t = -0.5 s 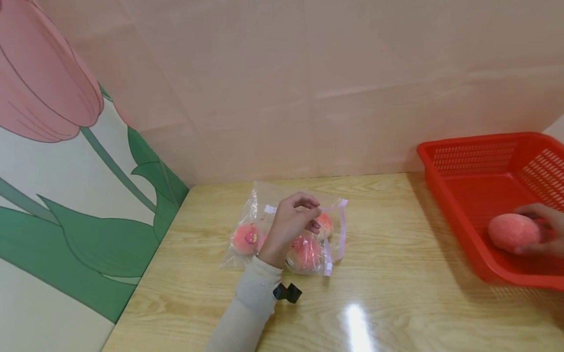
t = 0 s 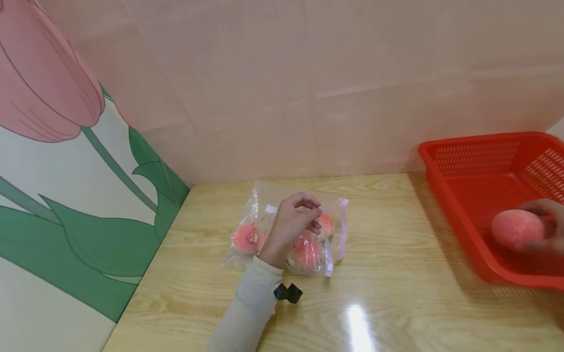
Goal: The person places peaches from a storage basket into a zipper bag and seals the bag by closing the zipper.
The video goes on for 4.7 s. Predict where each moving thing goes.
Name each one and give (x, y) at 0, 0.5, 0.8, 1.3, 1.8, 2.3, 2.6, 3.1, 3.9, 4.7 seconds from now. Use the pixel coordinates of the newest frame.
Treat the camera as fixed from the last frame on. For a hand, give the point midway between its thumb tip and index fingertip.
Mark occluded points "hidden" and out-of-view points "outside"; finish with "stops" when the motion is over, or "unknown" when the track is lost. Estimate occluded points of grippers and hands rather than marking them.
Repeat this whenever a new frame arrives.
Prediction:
pink peach: hidden hidden (512, 208) (500, 205) (492, 202) (473, 198) (446, 198) (393, 213) (353, 227) (333, 229)

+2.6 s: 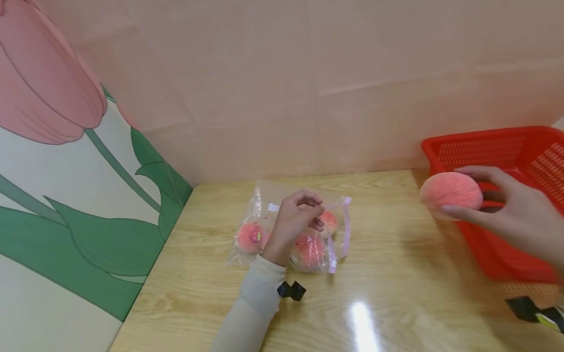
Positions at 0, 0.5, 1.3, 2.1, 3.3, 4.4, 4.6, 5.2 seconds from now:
pink peach: (450, 196) (397, 211) (356, 225) (336, 227) (331, 227) (323, 224) (321, 223) (314, 218)
right hand: (463, 191) (405, 207) (362, 223) (352, 227) (353, 231) (340, 226) (341, 227) (347, 227)

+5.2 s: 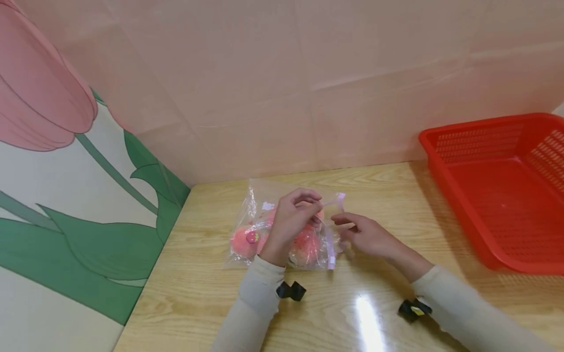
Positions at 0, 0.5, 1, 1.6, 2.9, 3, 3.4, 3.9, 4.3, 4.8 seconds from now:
pink peach: (313, 217) (313, 217) (309, 213) (317, 214) (345, 223) (348, 222) (350, 217) stops
clear zipper bag of peaches: (286, 228) (287, 230) (288, 231) (296, 228) (331, 213) (336, 212) (342, 207) stops
left hand: (333, 202) (336, 204) (331, 241) (331, 249) (321, 237) (322, 235) (323, 226) (301, 229) (306, 235) (305, 233)
right hand: (346, 223) (351, 195) (351, 201) (366, 203) (400, 241) (400, 244) (401, 241) (409, 234) (404, 247) (402, 241)

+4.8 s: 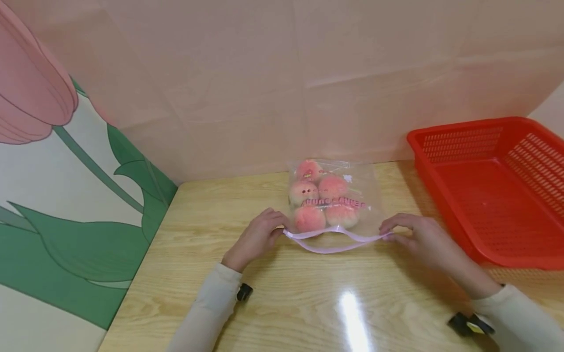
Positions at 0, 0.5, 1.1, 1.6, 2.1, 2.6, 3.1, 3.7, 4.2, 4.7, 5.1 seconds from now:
pink peach: (342, 213) (344, 212) (344, 211) (344, 214) (351, 205) (350, 211) stops
left hand: (299, 232) (291, 223) (292, 223) (297, 234) (295, 218) (295, 227) (292, 234) stops
right hand: (394, 237) (402, 227) (403, 217) (398, 223) (408, 208) (406, 215) (388, 236) (305, 243) (294, 239) (294, 239) (298, 240)

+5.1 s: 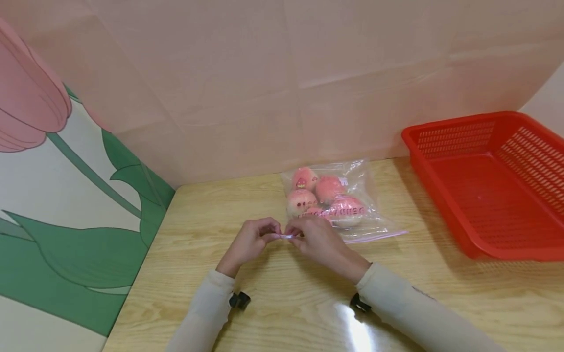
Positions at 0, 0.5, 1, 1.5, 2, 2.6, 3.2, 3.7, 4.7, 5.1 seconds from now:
right hand: (298, 239) (299, 240) (299, 240) (298, 239) (302, 240) (307, 240) (311, 240) (314, 239) (316, 239) (320, 239)

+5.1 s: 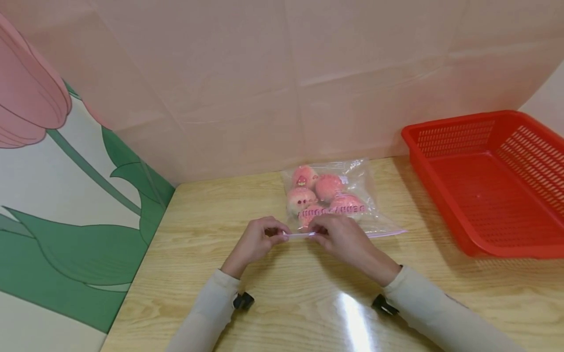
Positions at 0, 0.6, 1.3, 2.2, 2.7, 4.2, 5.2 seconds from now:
right hand: (320, 237) (324, 237) (331, 236) (339, 235) (342, 235) (356, 235) (368, 233)

